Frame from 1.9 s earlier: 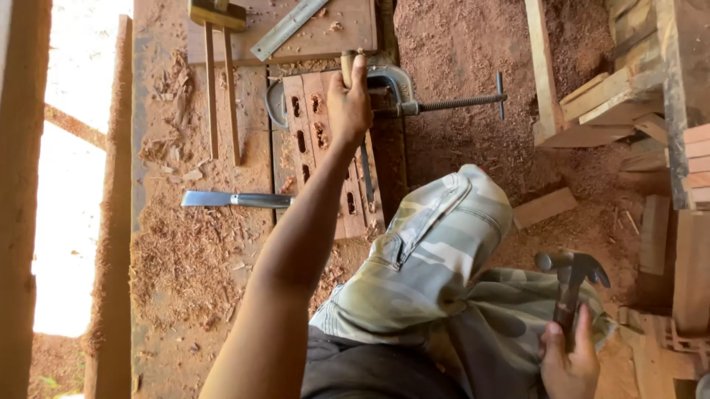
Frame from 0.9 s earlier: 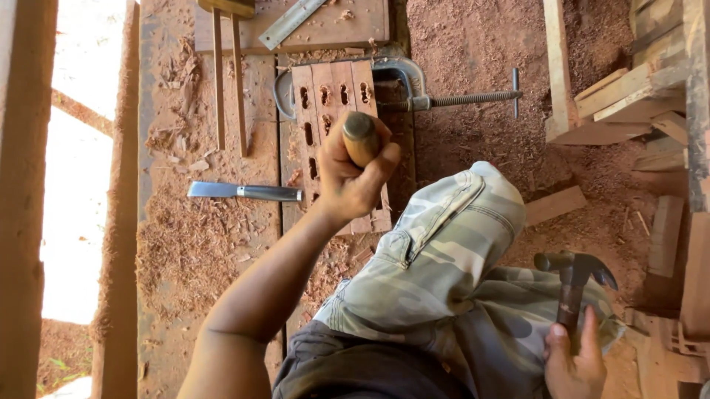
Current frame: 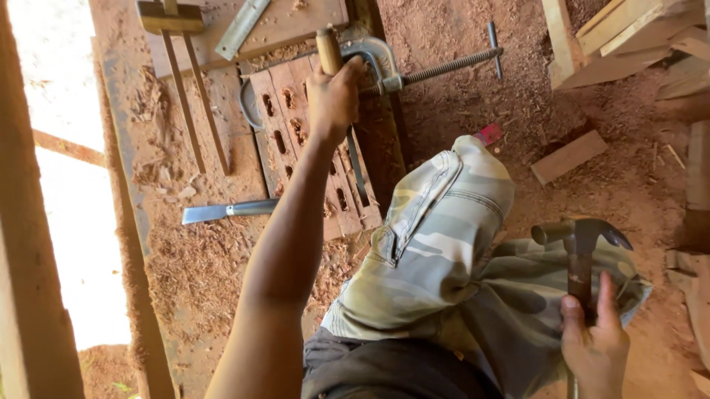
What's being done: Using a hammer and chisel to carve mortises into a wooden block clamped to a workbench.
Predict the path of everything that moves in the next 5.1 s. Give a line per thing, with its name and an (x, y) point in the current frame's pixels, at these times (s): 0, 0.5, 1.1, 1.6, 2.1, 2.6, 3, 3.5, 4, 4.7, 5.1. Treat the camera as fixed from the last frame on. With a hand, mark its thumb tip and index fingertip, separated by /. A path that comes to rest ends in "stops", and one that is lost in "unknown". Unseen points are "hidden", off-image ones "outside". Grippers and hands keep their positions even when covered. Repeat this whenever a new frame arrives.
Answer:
wooden-handled chisel: (338, 94) (292, 80) (323, 213) (320, 218) (317, 205) (308, 223) (324, 214) (337, 206) (306, 201) (349, 210) (331, 204)
claw hammer: (580, 279) (588, 271) (595, 265) (597, 268) (600, 271) (599, 271) (599, 270) (603, 271) (592, 268) (646, 250) outside
left hand: (358, 61)/(354, 68) (299, 90)/(305, 93) (362, 193)/(331, 193) (354, 194)/(330, 209) (354, 185)/(328, 198) (343, 206)/(324, 218) (361, 198)/(333, 213) (374, 194)/(346, 199) (340, 186)/(324, 199) (382, 199)/(356, 210) (361, 187)/(340, 207)
right hand: (570, 301)/(606, 276) (577, 301)/(612, 278) (584, 301)/(624, 279) (589, 306)/(632, 281) (591, 307)/(635, 284) (592, 306)/(634, 284) (593, 306)/(635, 282) (596, 306)/(641, 282) (588, 302)/(627, 280) (637, 293)/(689, 252) outside

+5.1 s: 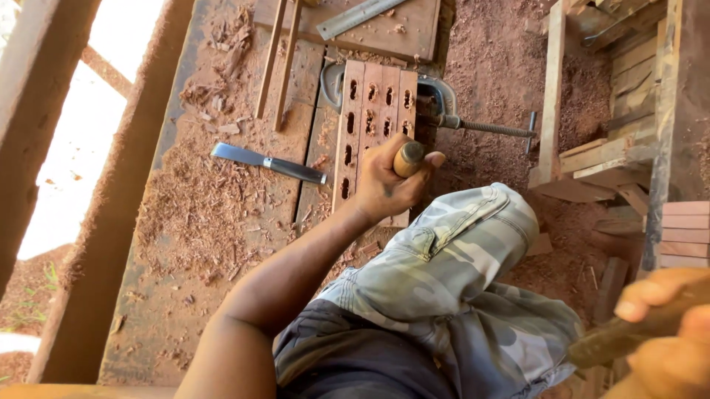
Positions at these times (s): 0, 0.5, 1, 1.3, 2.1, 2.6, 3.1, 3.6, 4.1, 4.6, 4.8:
wooden-handled chisel: (406, 162) (423, 179) (396, 177) (408, 175) (400, 162) (399, 164) (414, 168) (405, 112) (401, 259) (405, 114) (447, 80)
claw hammer: (660, 321) (631, 272) (630, 272) (538, 212) (626, 165) (554, 176) (504, 233) (591, 347) (574, 337) (565, 331) (564, 333)
left hand: (438, 157)/(414, 166) (449, 184)/(433, 178) (430, 170)/(404, 181) (434, 184)/(418, 172) (418, 191)/(418, 181) (424, 186)/(406, 187) (439, 195)/(428, 178) (438, 43)/(435, 53) (420, 302)/(414, 300) (426, 126)/(433, 107) (466, 101)/(461, 59)
right hand: (652, 324)/(661, 299) (628, 290)/(613, 266) (639, 285)/(646, 243) (527, 262)/(532, 230) (612, 272)/(610, 213) (567, 229)/(575, 195) (500, 276)/(517, 235) (577, 363)/(586, 346) (566, 351)/(574, 329) (553, 354)/(562, 334) (550, 357)/(562, 336)

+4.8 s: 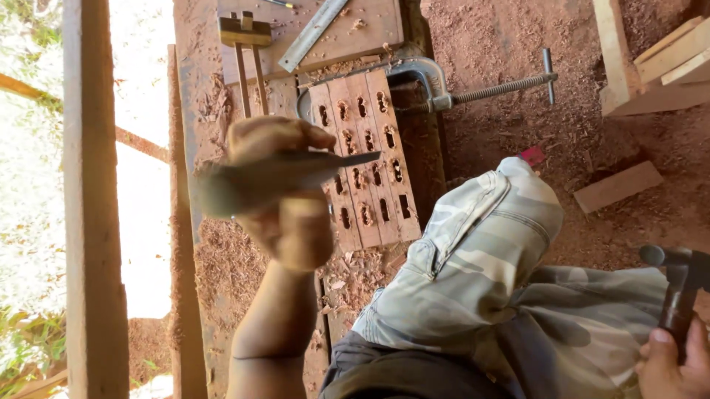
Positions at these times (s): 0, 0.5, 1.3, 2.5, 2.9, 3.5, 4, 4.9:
wooden-handled chisel: (288, 174) (354, 204) (348, 170) (358, 105) (352, 104) (353, 105) (365, 117) (347, 111)
claw hammer: (678, 305) (668, 302) (668, 300) (662, 298) (652, 295) (655, 297) stops
left hand: (321, 182)/(299, 142) (363, 216)/(379, 197) (358, 172)/(375, 172) (347, 52)/(350, 55) (354, 39)/(349, 37) (351, 36)/(345, 38) (370, 52)/(366, 53) (328, 99)/(360, 63)
right hand: (661, 338)/(675, 309) (653, 332)/(665, 309) (656, 333)/(672, 309) (648, 333)/(658, 309) (640, 328)/(664, 306) (640, 329)/(664, 307) (642, 327)/(666, 308) (649, 338)/(664, 312)

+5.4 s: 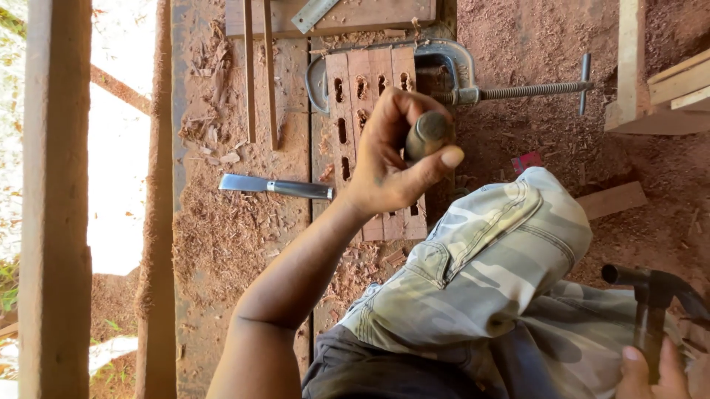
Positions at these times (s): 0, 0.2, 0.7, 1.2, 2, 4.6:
wooden-handled chisel: (423, 137) (403, 135) (385, 123) (379, 117) (415, 100) (395, 220)
left hand: (455, 152)/(426, 130) (444, 146)/(426, 121) (420, 125)/(404, 111) (413, 116)/(398, 108) (446, 104)/(432, 86) (435, 263)/(426, 268)

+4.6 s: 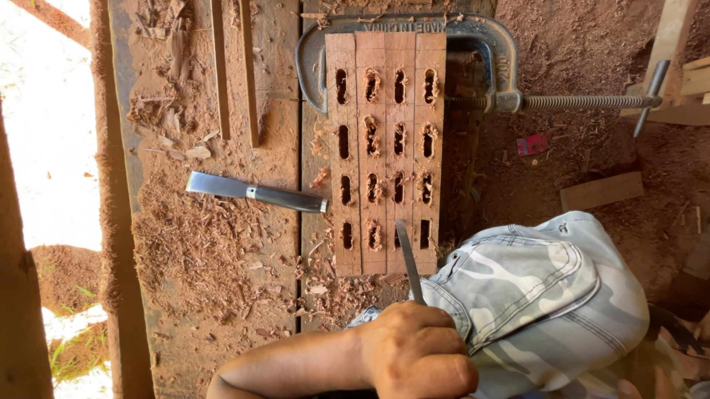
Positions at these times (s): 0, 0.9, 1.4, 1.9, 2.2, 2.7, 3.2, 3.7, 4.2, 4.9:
wooden-handled chisel: (418, 299) (424, 329) (411, 230) (412, 243) (410, 226) (409, 223) (433, 278) (418, 293) (402, 193) (385, 117)
claw hammer: hidden hidden (497, 353) outside outside outside (587, 357) (677, 375) (667, 365) (658, 361)
left hand: (476, 383)/(459, 377) (490, 389)/(463, 366) (450, 240)/(426, 229) (439, 246)/(428, 245) (430, 230)/(422, 223) (433, 222)/(421, 225) (462, 302)/(445, 278) (460, 299)/(432, 298) (434, 132)/(421, 162) (391, 36)/(402, 54)

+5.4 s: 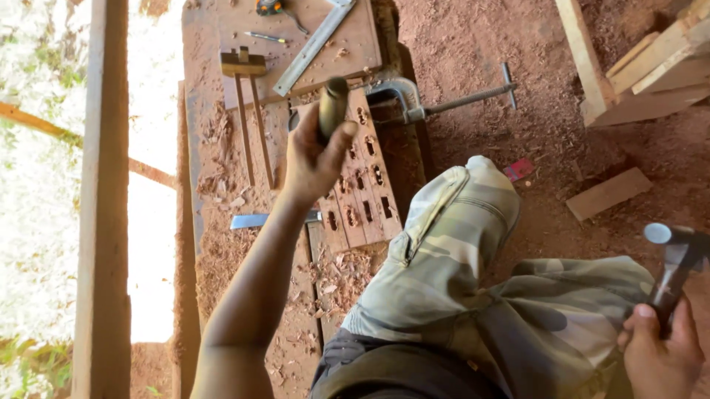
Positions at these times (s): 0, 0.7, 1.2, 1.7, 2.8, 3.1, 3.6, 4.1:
wooden-handled chisel: (331, 124) (420, 209) (418, 199) (396, 209) (381, 293) (348, 178) (275, 195) (279, 200)
claw hammer: (669, 288) hidden hidden outside (556, 280) (633, 315) (627, 297) (618, 300)
left hand: (352, 126)/(348, 124) (471, 212)/(472, 180) (461, 209)/(451, 176) (433, 209)/(415, 187) (404, 336)/(406, 321) (374, 173)/(362, 171) (286, 176)/(287, 171) (280, 182)/(286, 186)

